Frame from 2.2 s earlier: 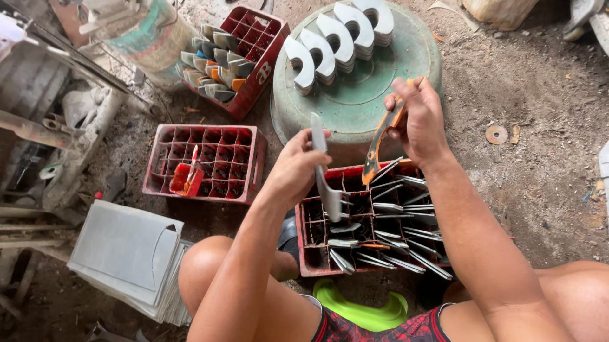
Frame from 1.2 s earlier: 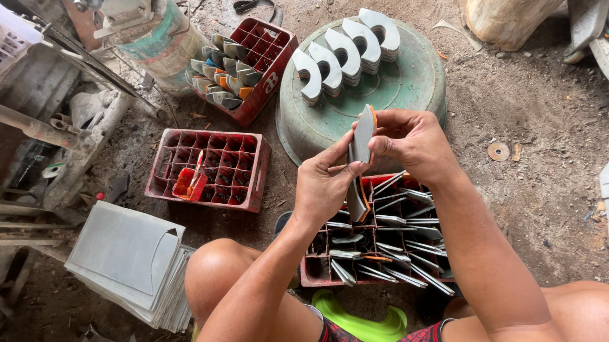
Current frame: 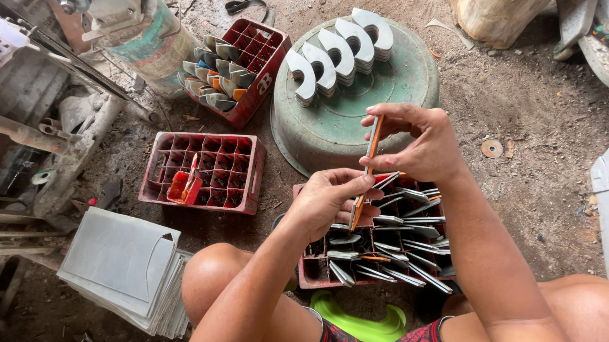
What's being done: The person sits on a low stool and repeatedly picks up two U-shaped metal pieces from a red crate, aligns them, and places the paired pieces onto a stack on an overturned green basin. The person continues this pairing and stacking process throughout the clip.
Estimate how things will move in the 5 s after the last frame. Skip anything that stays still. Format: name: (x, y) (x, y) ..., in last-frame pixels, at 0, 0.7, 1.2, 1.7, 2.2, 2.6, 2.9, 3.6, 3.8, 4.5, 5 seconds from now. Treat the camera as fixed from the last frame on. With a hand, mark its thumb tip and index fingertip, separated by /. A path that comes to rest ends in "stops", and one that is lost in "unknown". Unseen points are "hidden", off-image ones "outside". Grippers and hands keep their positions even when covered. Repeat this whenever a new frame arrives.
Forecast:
grey U-shaped metal piece: (364, 171) (363, 164) (365, 163) (378, 191) (367, 157) (365, 164) (365, 162) (295, 142) (310, 152) (318, 149) (321, 150)
orange and black U-shaped metal piece: (368, 171) (366, 164) (370, 163) (382, 191) hidden hidden hidden (298, 142) (314, 151) (323, 149) (331, 149)
left hand: (367, 175)/(371, 180) (365, 174)/(367, 176) (367, 183)/(372, 186) (365, 173)/(373, 203) (341, 153)/(360, 172) (332, 153)/(366, 177) (342, 153)/(361, 173) (310, 144)/(301, 126) (316, 154)/(306, 127) (322, 156)/(319, 140) (323, 158)/(317, 140)
right hand: (366, 165)/(368, 110) (379, 167)/(374, 88) (364, 149)/(353, 120) (411, 103)/(397, 147) (408, 93)/(365, 130) (422, 92)/(377, 141) (414, 93)/(382, 137) (366, 206)/(331, 205) (361, 199)/(332, 195) (356, 198)/(336, 182) (353, 210)/(332, 200)

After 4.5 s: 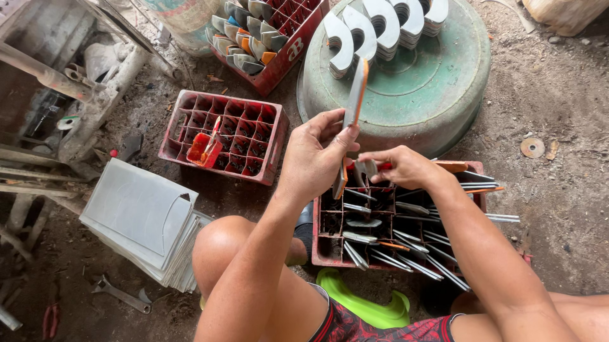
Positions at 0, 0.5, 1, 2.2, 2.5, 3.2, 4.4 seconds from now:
grey U-shaped metal piece: (349, 122) (353, 122) (359, 139) (386, 157) (394, 163) (390, 159) (400, 170)
orange and black U-shaped metal piece: (355, 122) (365, 122) (363, 139) (390, 158) (397, 163) (396, 159) (403, 170)
grey U-shaped metal piece: (367, 169) (366, 182) (388, 155) (393, 158) (400, 164) (399, 160) (407, 171)
left hand: (354, 129)/(351, 112) (355, 131)/(350, 111) (365, 140)/(369, 126) (396, 152)/(393, 142) (401, 167)/(408, 161) (399, 167)/(400, 159) (406, 175)/(408, 180)
right hand: (378, 178)/(359, 159) (374, 191)/(353, 177) (405, 132)/(401, 92) (395, 158)/(399, 73) (394, 158)/(400, 83) (410, 117)/(396, 84) (409, 154)/(405, 111)

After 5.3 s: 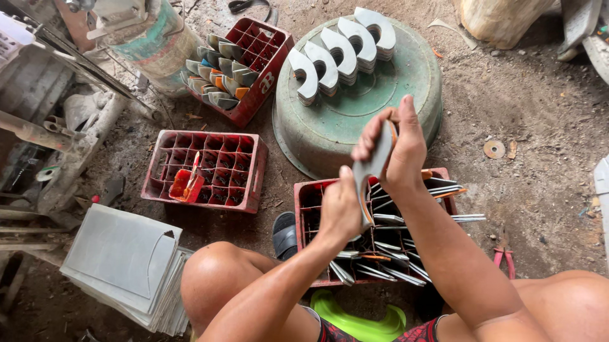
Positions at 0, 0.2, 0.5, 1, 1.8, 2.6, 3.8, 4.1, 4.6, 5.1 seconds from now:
grey U-shaped metal piece: (368, 167) (359, 159) (362, 163) (360, 164) (349, 153) (344, 42) (340, 38) (351, 54) stops
left hand: (347, 166)/(363, 200) (325, 156)/(357, 175) (329, 156)/(358, 190) (332, 152)/(355, 176) (330, 151)/(352, 158) (332, 187)/(328, 183) (338, 207)/(327, 185) (329, 201)/(315, 183) (331, 171)/(335, 164) (334, 232)/(340, 229)
right hand: (416, 99)/(384, 133) (428, 88)/(385, 124) (415, 92)/(384, 129) (401, 99)/(377, 139) (341, 166)/(348, 134) (329, 57)/(333, 49) (332, 52)/(338, 46) (361, 54)/(367, 53) (398, 156)/(400, 150) (355, 232)/(345, 221)

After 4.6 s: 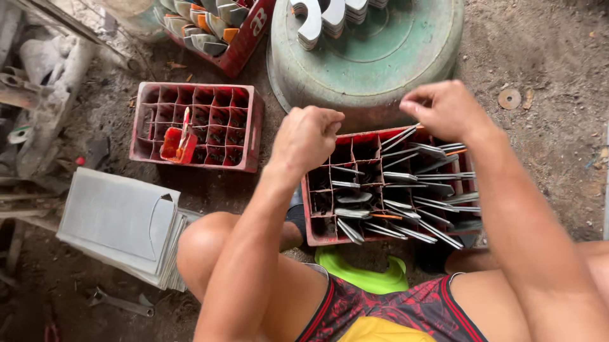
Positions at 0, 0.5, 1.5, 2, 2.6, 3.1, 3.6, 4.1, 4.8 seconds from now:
grey U-shaped metal piece: hidden hidden hidden (342, 174) (352, 159) (302, 142) (361, 145) (372, 148) (372, 150)
dark grey U-shaped metal piece: hidden hidden hidden (348, 182) (353, 174) (368, 137) (385, 153) (380, 151) (380, 150)
left hand: (337, 121)/(342, 114) (334, 186)/(340, 183) (342, 186)/(334, 175) (332, 179)/(337, 174) (336, 157)/(346, 150) (307, 141)/(300, 125) (369, 148)/(363, 126) (375, 151)/(376, 134) (375, 150)/(378, 130)
right hand: (405, 105)/(406, 99) (357, 185)/(346, 175) (362, 185)/(348, 177) (355, 182)/(349, 174) (359, 177)/(357, 169) (392, 129)/(401, 131) (426, 103)/(417, 101) (390, 124)/(386, 91) (394, 124)/(390, 92)

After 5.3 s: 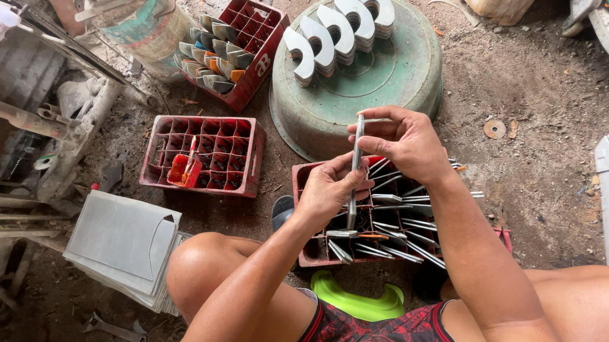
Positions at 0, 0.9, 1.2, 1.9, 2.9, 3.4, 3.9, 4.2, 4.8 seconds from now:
grey U-shaped metal piece: (355, 169) (358, 169) (355, 164) (369, 180) (375, 177) (338, 164) (297, 143) (302, 147) (322, 158)
dark grey U-shaped metal piece: (358, 169) (361, 169) (358, 164) (372, 180) hidden hidden hidden hidden (326, 158)
pale grey U-shaped metal piece: hidden hidden hidden hidden hidden hidden (345, 207) (341, 204) (347, 159)
left hand: (362, 167)/(365, 153) (363, 178)/(370, 172) (362, 176)/(370, 164) (364, 176)/(371, 200) (372, 171)/(382, 176) (339, 174)/(329, 156) (302, 154)/(292, 140) (306, 157)/(295, 141) (328, 164)/(329, 149)
right hand: (362, 142)/(359, 117) (356, 166)/(354, 107) (357, 167)/(358, 95) (400, 96)/(379, 138) (417, 84)/(387, 136) (368, 103)/(347, 141) (369, 205)/(332, 213) (357, 212)/(330, 204) (356, 138)/(342, 119)

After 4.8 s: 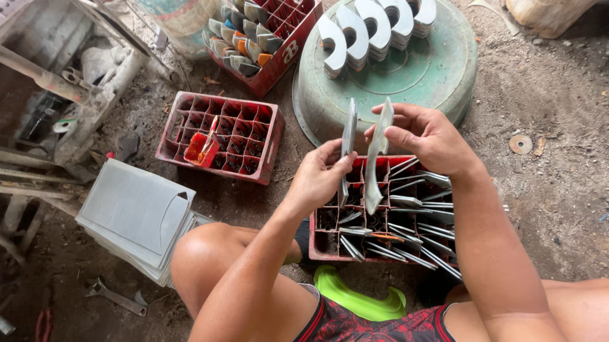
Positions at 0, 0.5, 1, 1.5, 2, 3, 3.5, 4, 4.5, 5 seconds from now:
grey U-shaped metal piece: (347, 150) (360, 159) (365, 163) (369, 168) (378, 172) (383, 160) (377, 159) (400, 174) (385, 152) (386, 153)
dark grey U-shaped metal piece: (351, 150) (363, 159) (367, 163) (371, 169) (380, 172) (387, 160) (379, 159) hidden hidden hidden
pale grey U-shaped metal piece: (375, 154) (369, 157) (370, 163) (373, 169) (383, 172) (390, 160) (382, 159) hidden hidden hidden
left hand: (352, 157)/(354, 142) (365, 167)/(369, 153) (372, 169)/(374, 151) (377, 172)/(381, 166) (383, 178)/(388, 171) (381, 168)/(380, 159) (372, 157)/(383, 189) (380, 174)/(388, 209) (346, 143)/(382, 177) (345, 145)/(376, 175)
right hand: (389, 133)/(375, 111) (373, 139)/(366, 122) (373, 141)/(364, 122) (369, 169)/(365, 102) (373, 165)/(373, 105) (393, 132)/(378, 111) (374, 127)/(371, 108) (454, 89)/(420, 137) (460, 78)/(421, 111) (464, 78)/(419, 123)

